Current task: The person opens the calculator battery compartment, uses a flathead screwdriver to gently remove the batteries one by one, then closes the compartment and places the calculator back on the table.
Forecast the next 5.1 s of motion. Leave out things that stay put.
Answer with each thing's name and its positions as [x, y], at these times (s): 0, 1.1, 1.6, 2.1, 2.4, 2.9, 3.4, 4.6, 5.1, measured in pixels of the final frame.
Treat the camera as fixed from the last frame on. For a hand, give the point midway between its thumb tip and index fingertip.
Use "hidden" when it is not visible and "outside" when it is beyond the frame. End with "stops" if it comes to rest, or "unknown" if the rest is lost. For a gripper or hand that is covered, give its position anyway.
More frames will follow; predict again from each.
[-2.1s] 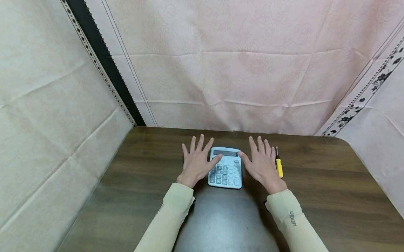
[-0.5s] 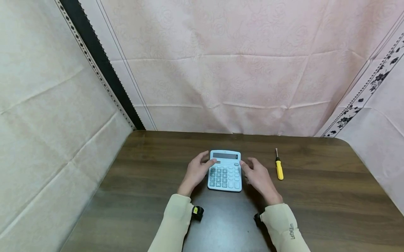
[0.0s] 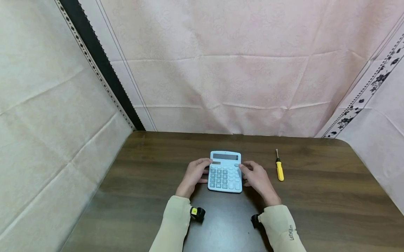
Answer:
light blue calculator: [225, 172] [226, 170] [226, 170] [226, 165] [227, 164] [228, 163] [228, 162] [229, 162] [228, 165]
right hand: [240, 164] [240, 166] [240, 165] [240, 161] [242, 159] stops

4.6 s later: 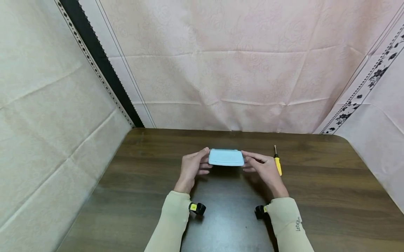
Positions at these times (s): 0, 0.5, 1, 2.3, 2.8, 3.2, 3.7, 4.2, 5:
light blue calculator: [227, 157] [226, 161] [227, 165] stops
left hand: [208, 151] [209, 155] [212, 160] [213, 163] [210, 159] [213, 157] [220, 166] [221, 166] unknown
right hand: [243, 154] [242, 154] [238, 160] [239, 164] [239, 164] [238, 158] [226, 166] stops

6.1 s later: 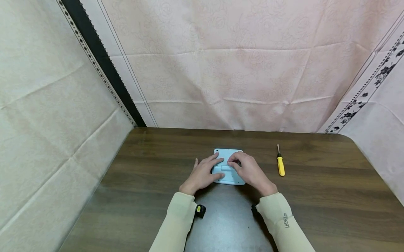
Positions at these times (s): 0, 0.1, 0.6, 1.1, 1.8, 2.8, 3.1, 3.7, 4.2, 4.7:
light blue battery cover: [228, 168] [229, 168] [236, 163] [250, 162] [255, 170] stops
right hand: [227, 164] [227, 164] [236, 159] [249, 157] [255, 165] [261, 159] [276, 155] [278, 170] [283, 169] [286, 157]

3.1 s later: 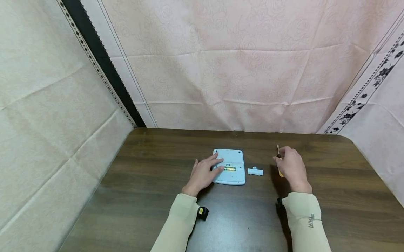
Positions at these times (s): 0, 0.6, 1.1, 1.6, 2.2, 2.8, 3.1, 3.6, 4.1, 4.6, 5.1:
yellow-handled screwdriver: [279, 160] [279, 162] [279, 160] [281, 153] [281, 148] [283, 151] [279, 150] [267, 150] [253, 152] [244, 153] [240, 154]
right hand: [276, 155] [278, 171] [283, 170] [286, 157] [284, 145] [284, 143] [282, 141] [270, 141] [255, 142] [247, 145] [244, 147]

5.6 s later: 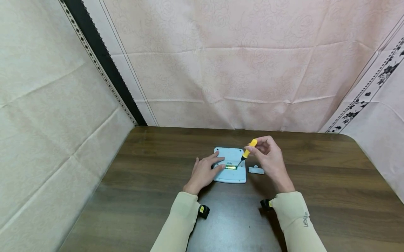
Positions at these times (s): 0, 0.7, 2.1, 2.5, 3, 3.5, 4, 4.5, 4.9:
yellow-handled screwdriver: [246, 154] [253, 153] [239, 155] [248, 152] [248, 153] [262, 146] [276, 144] [278, 146] [279, 148]
right hand: [250, 146] [259, 144] [239, 148] [251, 144] [252, 144] [267, 139] [280, 139] [283, 142] [284, 145]

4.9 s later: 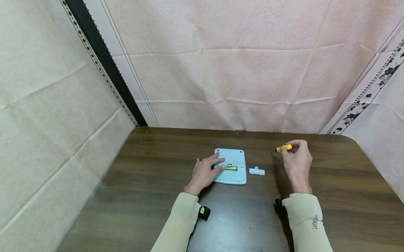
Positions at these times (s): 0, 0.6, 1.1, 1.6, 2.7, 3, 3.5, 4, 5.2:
yellow-handled screwdriver: [280, 149] [281, 154] [281, 159] [281, 162] [282, 164] [282, 164] [282, 164] [282, 164] hidden
green and yellow battery: [231, 168] [231, 168] [231, 168] [231, 168] [231, 168] [231, 168] [231, 168] [230, 168] [252, 151]
right hand: [285, 146] [284, 154] [283, 161] [283, 164] [237, 159] [228, 167] [227, 171] [228, 170] [251, 152]

